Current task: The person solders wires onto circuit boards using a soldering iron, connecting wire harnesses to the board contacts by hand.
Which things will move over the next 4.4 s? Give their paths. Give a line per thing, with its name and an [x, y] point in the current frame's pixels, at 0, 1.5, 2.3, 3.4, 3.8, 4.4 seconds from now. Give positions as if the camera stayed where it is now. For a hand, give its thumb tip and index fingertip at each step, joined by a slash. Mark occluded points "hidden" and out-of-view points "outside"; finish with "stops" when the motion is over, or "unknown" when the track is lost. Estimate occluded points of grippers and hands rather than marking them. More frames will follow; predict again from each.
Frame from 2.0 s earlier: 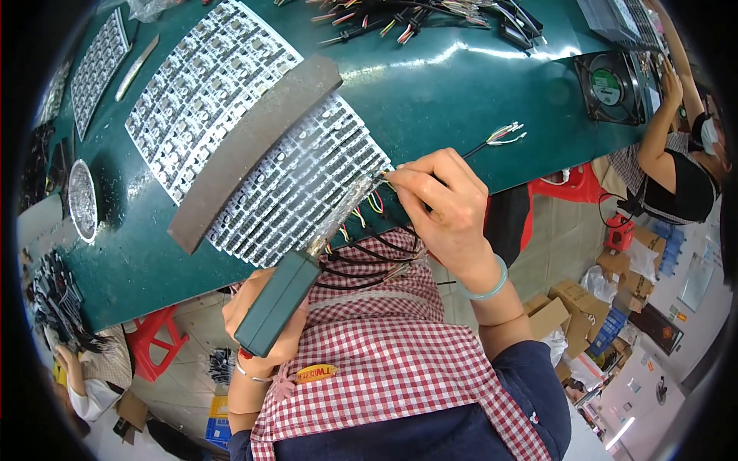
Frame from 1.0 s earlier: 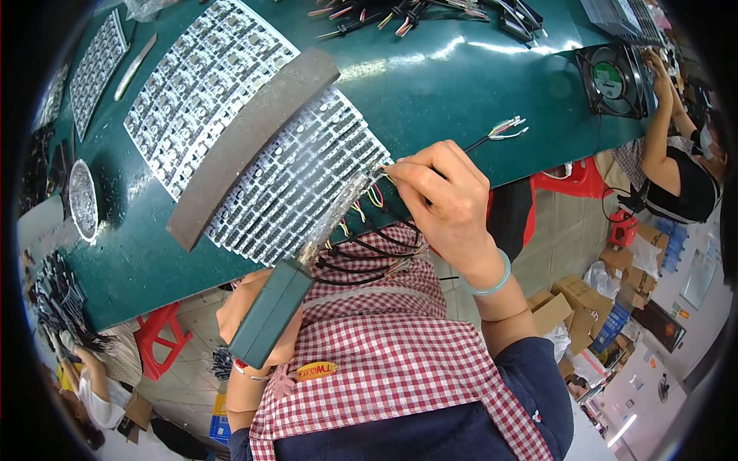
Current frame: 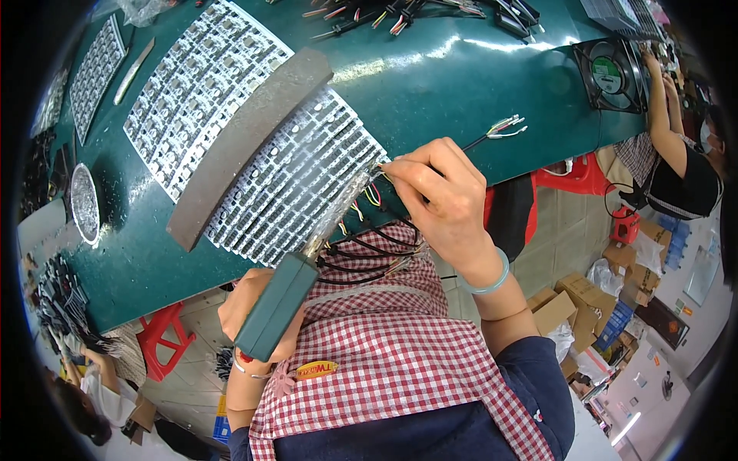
green soldering gun: [289, 285] [289, 283] [95, 336] [288, 277] [289, 272] [269, 290]
black cable with colored wire ends: [467, 148] [471, 153] [440, 170] [469, 176] stops
left hand: [293, 298]/[288, 282] [291, 298]/[286, 278] [125, 315]/[111, 305] [290, 295]/[285, 279] [287, 298]/[277, 282] [279, 297]/[272, 283]
right hand: [400, 171]/[398, 166] [402, 178]/[402, 173] [409, 172]/[414, 166] [393, 177]/[394, 170] stops

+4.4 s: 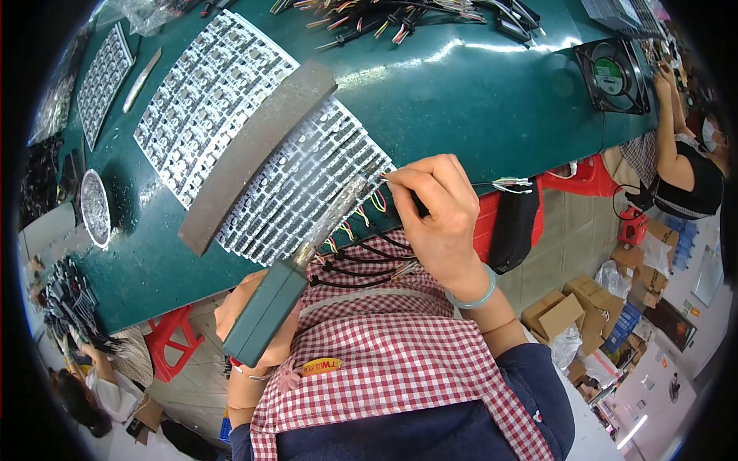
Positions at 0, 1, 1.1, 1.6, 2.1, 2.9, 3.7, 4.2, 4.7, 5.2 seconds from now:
green soldering gun: [279, 290] [295, 272] [296, 271] [307, 263] [295, 276] [285, 279] [298, 278] [295, 280] [299, 278] [284, 291]
black cable with colored wire ends: [473, 186] [472, 185] [472, 185] [472, 194] [471, 194] [470, 195] [462, 203] stops
left hand: [288, 297]/[282, 284] [300, 290]/[294, 274] [301, 289]/[296, 272] [306, 287]/[302, 271] [302, 290]/[296, 276] [294, 295]/[288, 277] [298, 297]/[294, 281] [296, 299]/[291, 286] stops

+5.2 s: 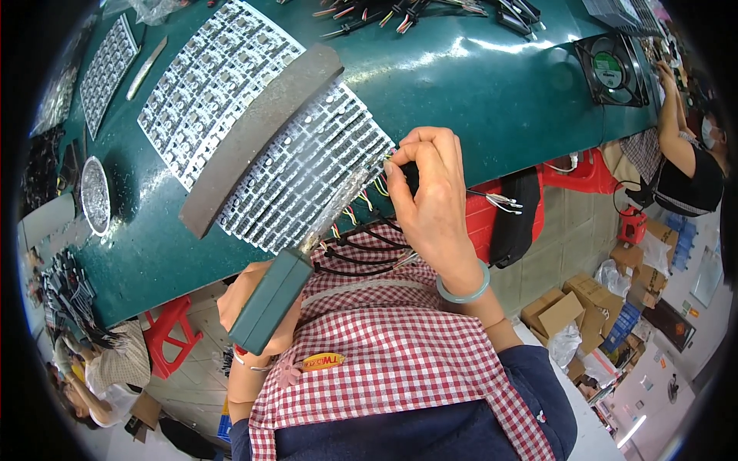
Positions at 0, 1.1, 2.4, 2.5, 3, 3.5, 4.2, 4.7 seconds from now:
green soldering gun: [284, 279] [280, 282] [304, 254] [304, 254] [291, 263] [101, 339] [123, 298] [151, 290]
left hand: [292, 289]/[287, 275] [292, 290]/[284, 276] [303, 276]/[297, 258] [302, 276]/[297, 258] [297, 279]/[291, 266] [132, 305]/[109, 298] [153, 287]/[135, 279] [195, 294]/[161, 271]

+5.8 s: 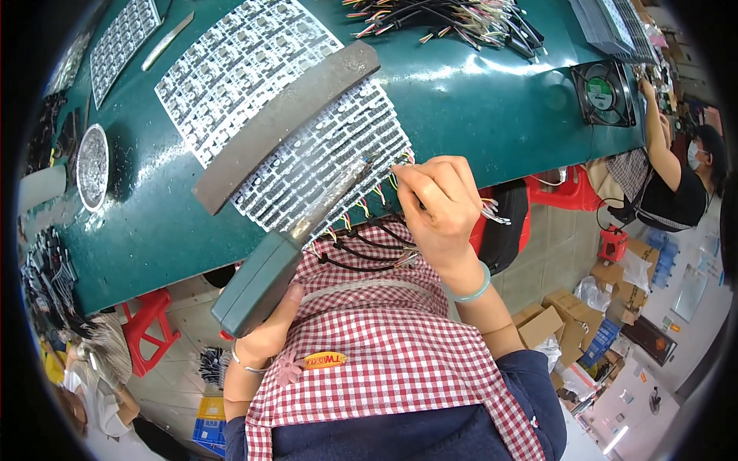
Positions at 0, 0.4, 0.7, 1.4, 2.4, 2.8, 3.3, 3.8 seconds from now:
green soldering gun: [271, 263] [293, 262] [295, 264] [304, 262] [305, 261] [306, 263] [291, 277] [299, 265]
left hand: [294, 288]/[281, 265] [300, 290]/[293, 267] stops

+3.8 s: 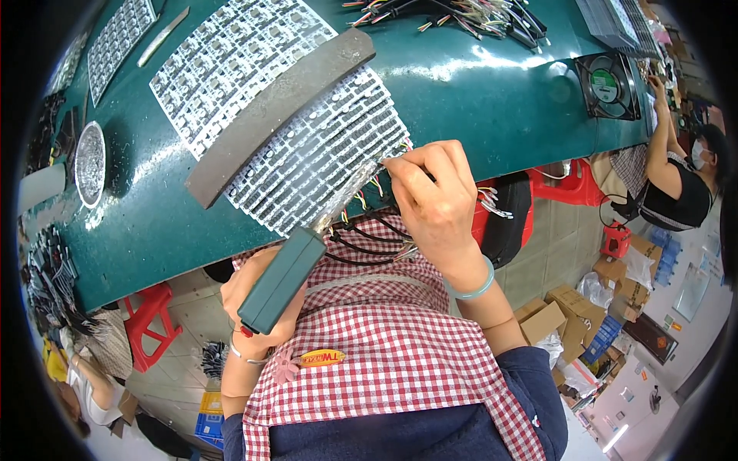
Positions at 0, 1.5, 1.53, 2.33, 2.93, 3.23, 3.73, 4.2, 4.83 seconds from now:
green soldering gun: [296, 258] [262, 275] [260, 275] [244, 282] [278, 272] [196, 289] [77, 262] [227, 279] [286, 267]
black cable with colored wire ends: [447, 181] [447, 181] [447, 181] [438, 184] [435, 188] [431, 173] [439, 186] [440, 193] [446, 190]
left hand: [295, 282]/[291, 261] [278, 293]/[266, 273] [276, 293]/[262, 273] [265, 294]/[247, 270] [281, 300]/[274, 274] [228, 298]/[198, 272] [106, 249]/[93, 246] [253, 291]/[228, 265] [292, 284]/[288, 264]
right hand: [398, 171]/[397, 161] [399, 171]/[396, 161] [399, 171]/[396, 162] [397, 176]/[394, 165] [392, 181]/[387, 170] [399, 177]/[397, 166] [418, 170]/[413, 160] [406, 174]/[406, 164] [396, 168]/[403, 162]

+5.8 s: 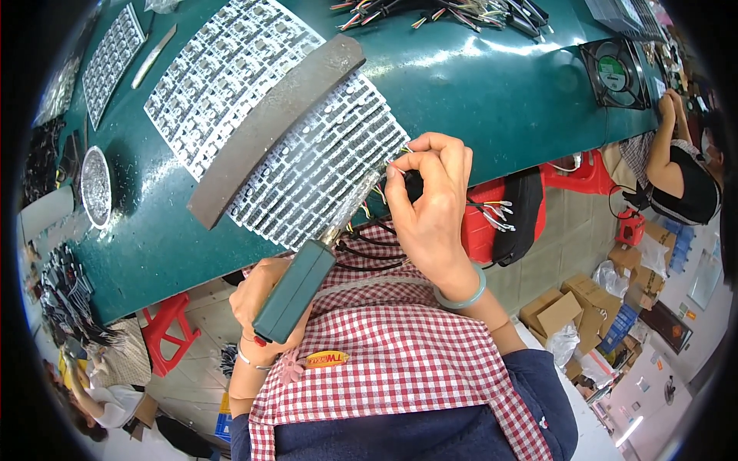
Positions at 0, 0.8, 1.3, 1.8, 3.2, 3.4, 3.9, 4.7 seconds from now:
green soldering gun: [307, 271] [291, 279] [284, 279] [292, 277] [285, 294] [291, 286] [302, 275] [275, 292]
left hand: [302, 283]/[297, 267] [298, 292]/[293, 273] [293, 293]/[286, 274] [298, 293]/[291, 274] [292, 300]/[284, 281] [294, 297]/[286, 275] [299, 288]/[291, 269] [287, 297]/[280, 281]
right hand: [398, 172]/[404, 166] [397, 170]/[405, 166] [398, 173]/[405, 170] [392, 180]/[398, 180] [394, 179]/[400, 180] [394, 179]/[399, 178] stops

